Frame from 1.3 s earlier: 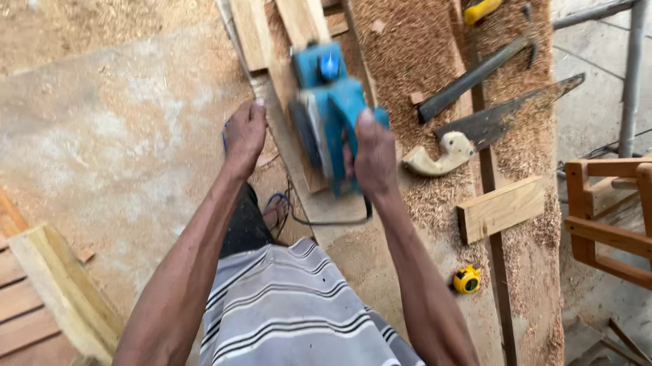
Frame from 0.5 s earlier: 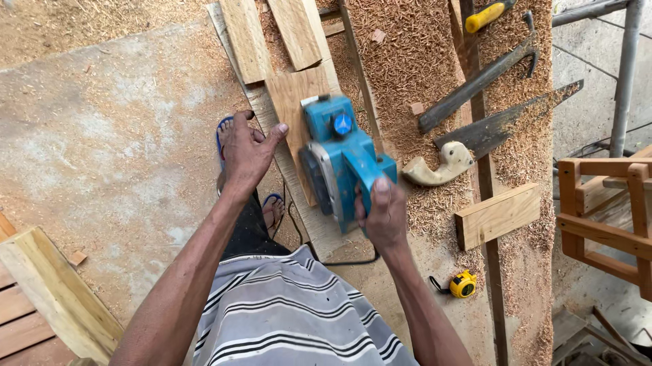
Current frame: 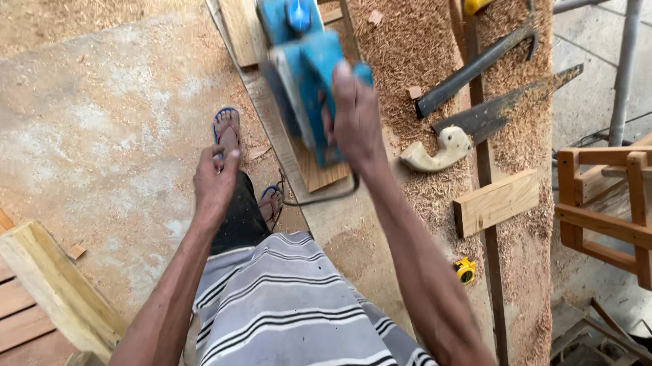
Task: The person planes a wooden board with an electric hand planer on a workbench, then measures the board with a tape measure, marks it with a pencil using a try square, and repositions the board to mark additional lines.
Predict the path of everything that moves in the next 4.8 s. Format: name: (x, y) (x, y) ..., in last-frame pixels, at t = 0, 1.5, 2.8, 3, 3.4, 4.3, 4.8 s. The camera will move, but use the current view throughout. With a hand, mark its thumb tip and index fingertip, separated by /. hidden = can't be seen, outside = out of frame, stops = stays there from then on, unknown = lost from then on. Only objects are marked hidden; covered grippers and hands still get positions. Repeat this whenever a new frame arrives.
blue electric hand planer: (311, 81) (354, 302) (412, 350) (407, 347) (403, 351) (413, 351) (432, 360)
short reddish wooden board: (311, 153) (311, 153) (393, 271) (385, 269) (357, 244) (346, 213) (346, 212)
left hand: (236, 153)/(222, 151) (253, 138)/(276, 108) (364, 282)/(399, 226) (354, 279)/(390, 219) (331, 265)/(371, 195) (334, 212)/(361, 201) (399, 270)/(416, 247)
right hand: (351, 82)/(335, 113) (363, 339)/(368, 326) outside/(429, 364) outside/(424, 358) outside/(417, 361) outside (386, 283)/(395, 268)

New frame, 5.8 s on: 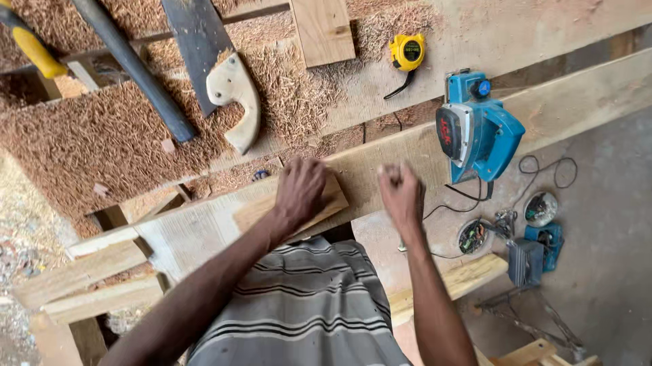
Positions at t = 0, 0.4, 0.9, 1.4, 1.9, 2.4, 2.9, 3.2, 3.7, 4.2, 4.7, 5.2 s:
short reddish wooden board: (291, 211) (286, 208) (278, 208) stops
yellow tape measure: (407, 51) (400, 46) (382, 106) (320, 209) (342, 150) (340, 152) (332, 159) (332, 157) (331, 161) stops
left hand: (328, 192)/(316, 163) (290, 211)/(271, 216) (296, 233)/(308, 246) (288, 234)/(293, 233) (244, 234)/(245, 241) (339, 201)/(298, 188) (361, 197)/(318, 167) (365, 203)/(319, 167) (362, 203)/(319, 165) (350, 200)/(319, 164) (347, 196)/(318, 162) (334, 193)/(317, 163)
right hand: (382, 170)/(388, 170) (386, 73)/(399, 16) (380, 96)/(362, 95) (315, 225)/(320, 205) (336, 154)/(346, 135) (334, 158)/(340, 140) (324, 134)/(330, 125) (307, 148)/(305, 147) (319, 163)/(316, 155) (320, 162)/(322, 156) stops

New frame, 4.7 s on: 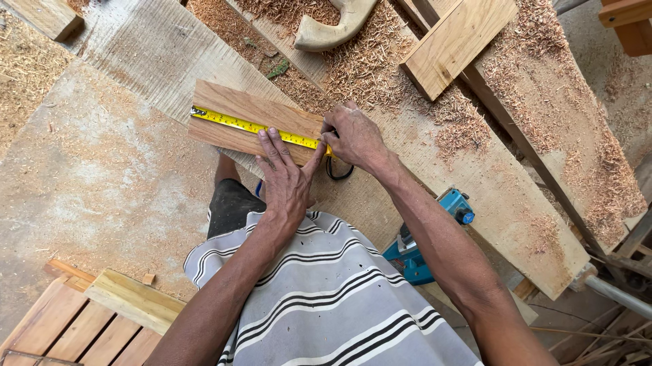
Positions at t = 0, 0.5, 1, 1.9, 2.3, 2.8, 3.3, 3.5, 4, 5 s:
short reddish wooden board: (257, 123) (257, 123) (257, 123) (263, 125) (267, 131) (264, 138) (305, 255) (366, 273) (484, 295) hidden
yellow tape measure: (332, 148) (332, 148) (334, 145) (383, 132) (417, 120) (417, 120) hidden hidden hidden hidden
short yellow pencil: hidden hidden hidden hidden (400, 209) (363, 335) outside outside hidden hidden
left hand: (305, 186)/(323, 136) (301, 171)/(322, 135) (302, 184)/(319, 141) (262, 147)/(270, 108) (236, 124)/(251, 91) (220, 146)/(281, 115) (285, 247)/(331, 242) (338, 264)/(382, 260) (465, 297)/(490, 284) (376, 358)/(376, 351)
right hand: (325, 139)/(330, 137) (324, 138)/(330, 137) (341, 124)/(333, 117) (379, 131)/(383, 138) (418, 195)/(451, 186) outside outside outside outside outside

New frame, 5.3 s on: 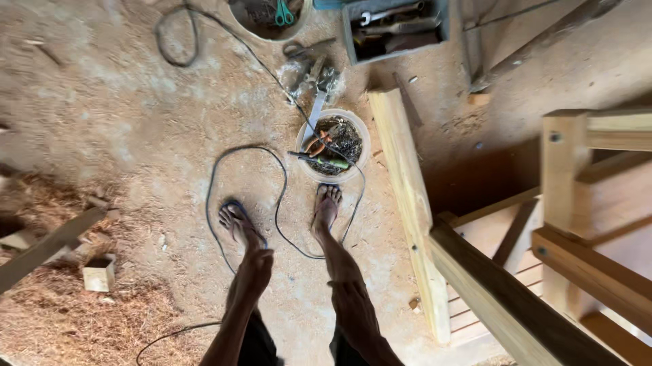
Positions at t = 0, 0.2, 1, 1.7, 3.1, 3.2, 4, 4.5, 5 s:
metal try square with black handle: (314, 118) (314, 118) (321, 123) (257, 278) outside outside outside outside outside
left hand: (274, 242)/(275, 233) (296, 173)/(292, 170) (327, 136)/(303, 132) (266, 294)/(255, 274) outside outside outside outside outside
right hand: (333, 291)/(328, 276) (331, 287)/(325, 273) (331, 268)/(328, 255) (313, 289)/(305, 271) outside outside outside outside outside

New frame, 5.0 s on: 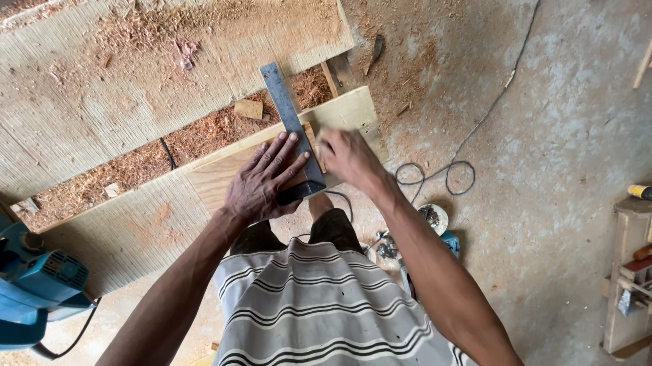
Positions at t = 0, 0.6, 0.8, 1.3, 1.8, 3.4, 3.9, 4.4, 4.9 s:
short pale wooden board with a knot: hidden hidden hidden hidden outside outside (98, 79) (170, 108) (179, 101)
metal try square with black handle: (292, 124) (283, 127) (199, 136) (7, 59) (28, 65) stops
short yellow pencil: (335, 160) (371, 191) (420, 173) (342, 135) hidden outside stops
left hand: (299, 199)/(307, 151) (286, 198)/(290, 161) (223, 214)/(225, 198) (74, 127)/(64, 101) (80, 115)/(90, 123) outside (73, 93)/(155, 72) (163, 99)/(132, 93) (132, 109)/(160, 112)
right hand: (321, 139)/(321, 147) (377, 201)/(370, 187) (422, 176)/(418, 169) (349, 150)/(348, 139) (235, 171)/(234, 152) (262, 86)/(277, 61) (126, 217)/(145, 106) (283, 135)/(266, 130) (283, 109)/(269, 105)

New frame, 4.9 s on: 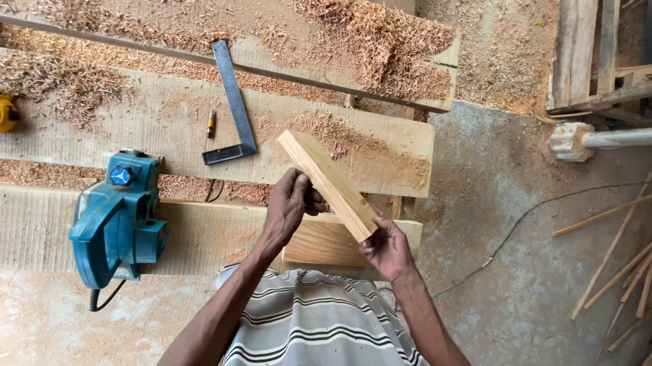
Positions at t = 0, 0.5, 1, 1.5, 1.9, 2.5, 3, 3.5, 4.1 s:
short pale wooden board with a knot: (330, 185) (340, 165) stops
yellow tape measure: (7, 113) (7, 113) (7, 113) (7, 113) (7, 113) (101, 154) (170, 185) (355, 302) (409, 263)
short yellow pencil: (211, 124) (211, 124) (211, 124) (211, 124) hidden hidden hidden (358, 269) (409, 240)
left hand: (305, 176)/(314, 184) (274, 197)/(278, 192) (69, 122)/(46, 113) (198, 128)/(187, 128) (262, 184)/(253, 172) unknown
right hand: (378, 220)/(366, 211) (384, 178)/(389, 162) (396, 201)/(395, 196) (360, 198)/(360, 188) (265, 191)/(258, 158) (429, 287)/(423, 283) (367, 268)/(362, 257) (349, 297)/(345, 283) (394, 261)/(404, 257)

